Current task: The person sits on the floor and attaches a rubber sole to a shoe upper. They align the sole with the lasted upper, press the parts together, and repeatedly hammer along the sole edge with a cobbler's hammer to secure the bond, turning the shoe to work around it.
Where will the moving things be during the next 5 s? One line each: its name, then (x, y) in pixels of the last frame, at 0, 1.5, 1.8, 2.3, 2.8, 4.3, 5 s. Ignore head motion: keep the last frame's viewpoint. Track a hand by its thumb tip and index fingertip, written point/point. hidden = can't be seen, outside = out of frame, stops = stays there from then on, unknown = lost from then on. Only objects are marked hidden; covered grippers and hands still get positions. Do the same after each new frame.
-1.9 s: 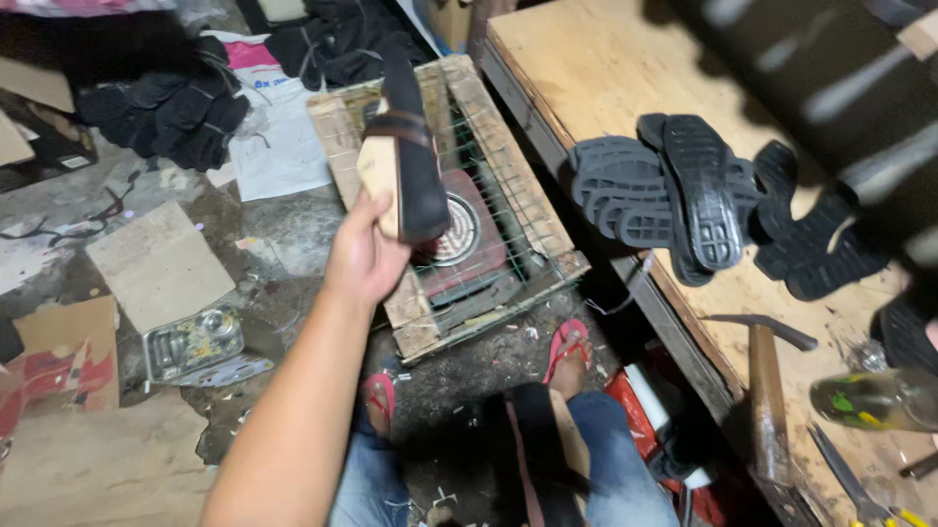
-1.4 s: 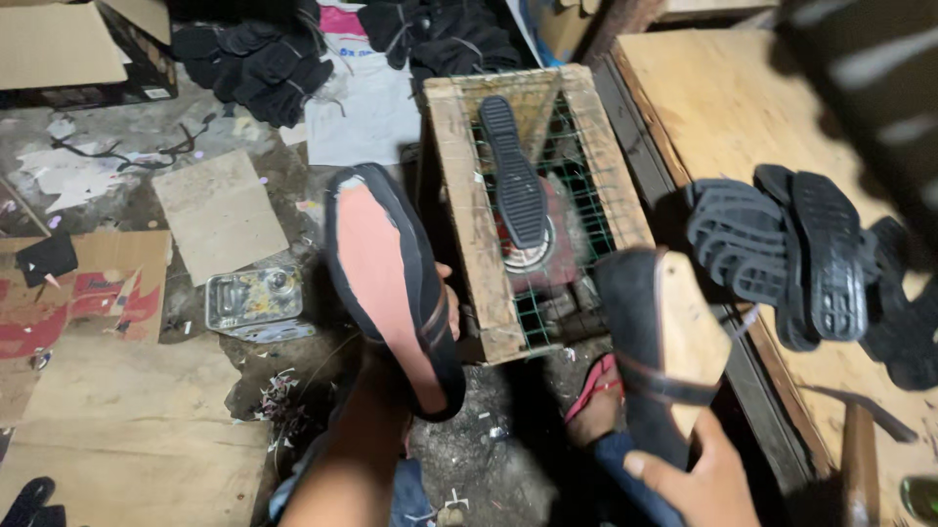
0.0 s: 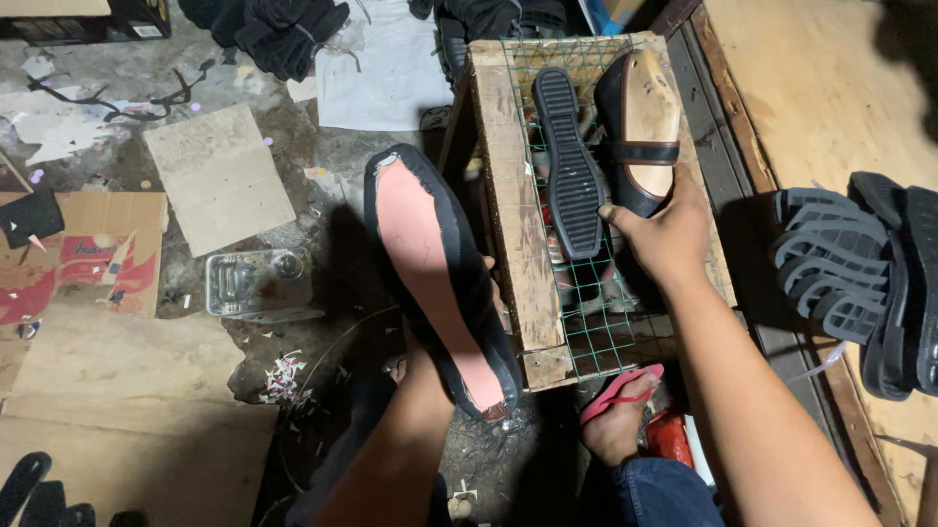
black strap shoe on a last with pink underside: (438, 281) (434, 274) (442, 277) (425, 270) (422, 270) (438, 271) (441, 275)
black shoe with brown strap on a last: (639, 135) (628, 158) stops
black rubber sole: (569, 161) (548, 300) (553, 298) (542, 294) stops
black rubber sole: (923, 285) (914, 289) outside (690, 386) (685, 378) (736, 387) (563, 144)
left hand: (430, 261)/(492, 252) (493, 260)/(499, 219) (488, 262)/(504, 218) (476, 261)/(489, 227) (464, 259)/(485, 234) (461, 253)/(496, 233) (445, 251)/(497, 234)
right hand: (602, 207)/(655, 160) (933, 370)/(932, 378) outside (702, 489)/(712, 483) (692, 475)/(702, 465) (841, 452)/(857, 421) (587, 254)/(567, 224)

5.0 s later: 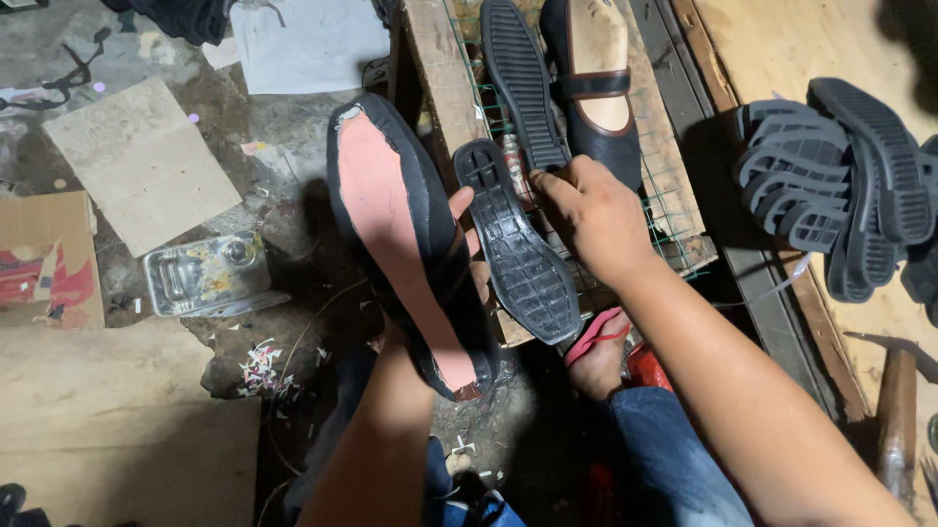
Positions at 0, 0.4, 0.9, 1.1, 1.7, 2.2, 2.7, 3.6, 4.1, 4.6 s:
black strap shoe on a last with pink underside: (412, 246) (410, 244) (441, 330) (427, 398) outside outside outside outside outside outside
black rubber sole: (516, 246) (516, 245) (737, 526) outside outside outside outside outside outside outside
black rubber sole: (522, 85) (521, 94) (535, 140) stops
left hand: (411, 221)/(464, 194) (412, 220)/(466, 192) (434, 318)/(469, 281) (400, 366)/(444, 335) outside/(504, 489) outside outside outside outside outside
right hand: (561, 202)/(536, 173) (557, 215)/(555, 178) (802, 495)/(744, 419) outside outside outside outside outside outside outside

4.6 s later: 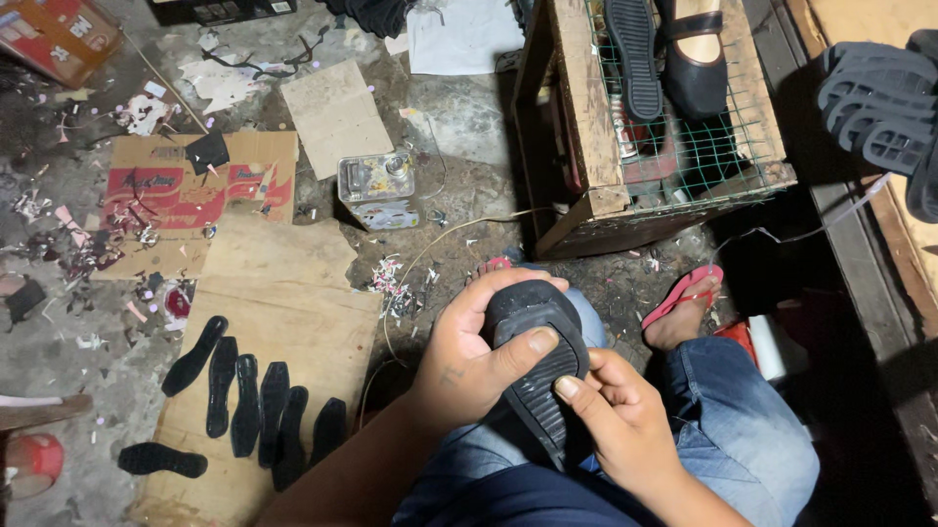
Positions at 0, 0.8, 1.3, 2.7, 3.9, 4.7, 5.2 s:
black strap shoe on a last with pink underside: (522, 305) (512, 342) (499, 306) (540, 367) (513, 353) (512, 350) (516, 344)
black rubber sole: (545, 373) (530, 316) (506, 276) (565, 391) (542, 360) (540, 356) (561, 473)
left hand: (543, 338)/(542, 284) (492, 226)/(490, 219) (448, 191)/(452, 198) (495, 476)/(517, 404) (563, 228)/(586, 259) (552, 229)/(574, 255) (515, 235)/(533, 252)
right hand: (568, 387)/(558, 364) (575, 361)/(564, 338) (591, 327)/(565, 310) (640, 359)/(630, 330) (581, 265)/(563, 256) (579, 267)/(561, 258) (636, 518)/(619, 492)

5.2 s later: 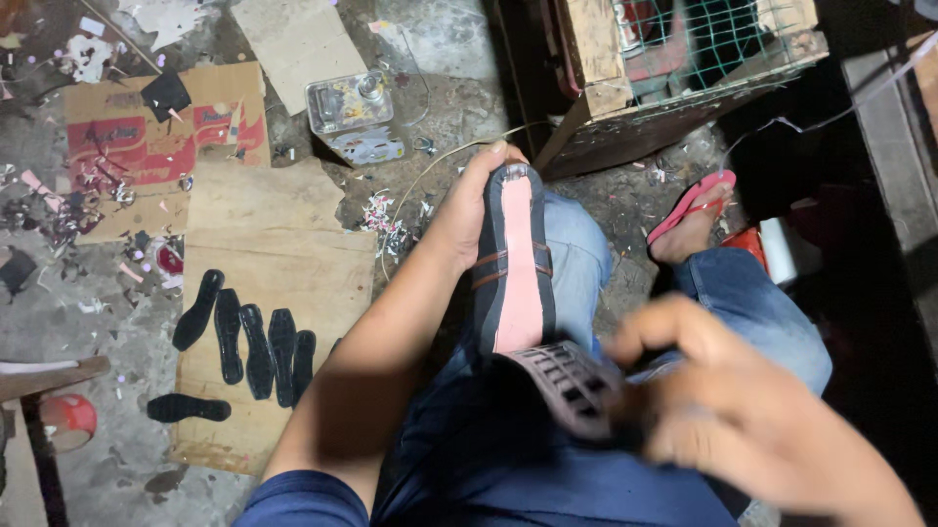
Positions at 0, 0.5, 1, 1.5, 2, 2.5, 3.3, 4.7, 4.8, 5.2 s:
black strap shoe on a last with pink underside: (513, 263) (506, 221) (507, 272) (573, 350) (659, 360) (534, 218) (566, 186) (563, 225) (564, 227) (581, 253)
black rubber sole: (564, 388) (615, 357) (603, 352) (625, 370) (616, 352) (601, 323) (567, 262) (568, 272) (569, 269) (607, 293)
left hand: (502, 143)/(524, 161) (448, 126)/(469, 115) (457, 237)/(460, 201) (586, 377)/(559, 309) (696, 385)/(683, 333) (534, 94)/(544, 98) (588, 144)/(608, 153) (595, 285)/(580, 176) (593, 284)/(579, 179) (618, 313)/(585, 222)
right hand: (644, 425)/(626, 401) (719, 445)/(692, 426) (702, 407)/(683, 399) (694, 408)/(678, 404) (685, 409)/(665, 390) (683, 378)/(672, 338) (617, 234)/(627, 200) (596, 276)/(613, 244) (591, 282)/(616, 244) (633, 315)/(665, 259)

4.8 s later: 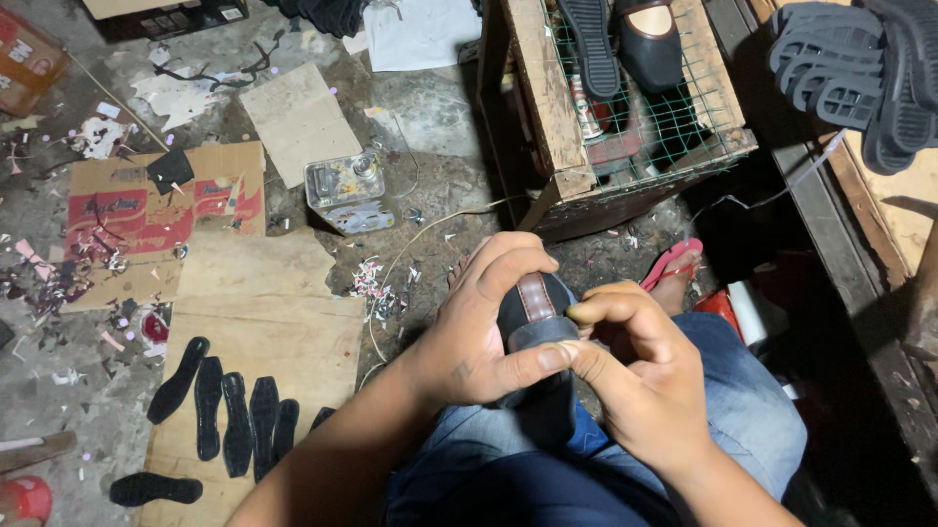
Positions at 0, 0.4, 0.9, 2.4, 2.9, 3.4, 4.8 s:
black strap shoe on a last with pink underside: (536, 305) (553, 328) (575, 370) (600, 365) (614, 370) (628, 373) (645, 381)
black rubber sole: (542, 343) (577, 365) (579, 396) (596, 394) (598, 394) (613, 396) (641, 411)
left hand: (564, 357)/(546, 264) (587, 384)/(553, 301) (566, 411)/(567, 357) (567, 377)/(572, 350) (570, 378)/(579, 351) (593, 387)/(579, 351) (620, 400)/(629, 362)
right hand: (564, 354)/(583, 319) (603, 384)/(626, 333) (593, 416)/(601, 370) (617, 417)/(639, 372) (618, 396)/(631, 389) (628, 401)/(658, 375) (659, 418)/(680, 393)

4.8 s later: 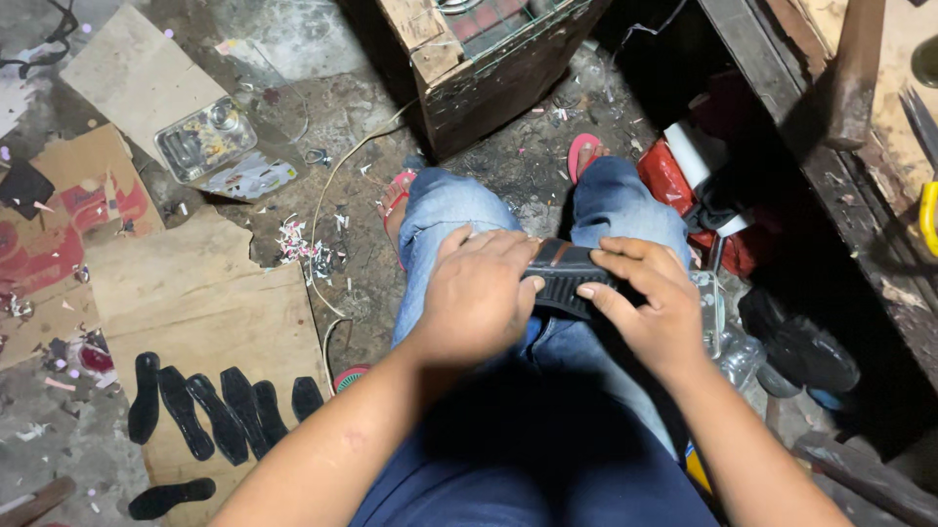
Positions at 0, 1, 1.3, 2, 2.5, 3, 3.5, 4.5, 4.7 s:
black strap shoe on a last with pink underside: (560, 258) (570, 260) (572, 263) (595, 272) (595, 278) (601, 283) stops
black rubber sole: (563, 290) (573, 293) (575, 297) (597, 305) (597, 315) stops
left hand: (537, 286)/(538, 244) (559, 280)/(542, 245) (557, 284)/(545, 245) (594, 296)/(589, 260) (616, 307)/(585, 269) (616, 307)/(589, 272) (618, 338)/(603, 289) (623, 335)/(611, 276) (625, 335)/(612, 274)
right hand: (585, 291)/(599, 259) (601, 294)/(616, 267) (601, 287)/(619, 270) (622, 305)/(636, 288) (621, 307)/(646, 285) (630, 314)/(652, 302) (627, 316)/(677, 295) (654, 328)/(686, 314) (648, 327)/(704, 301)

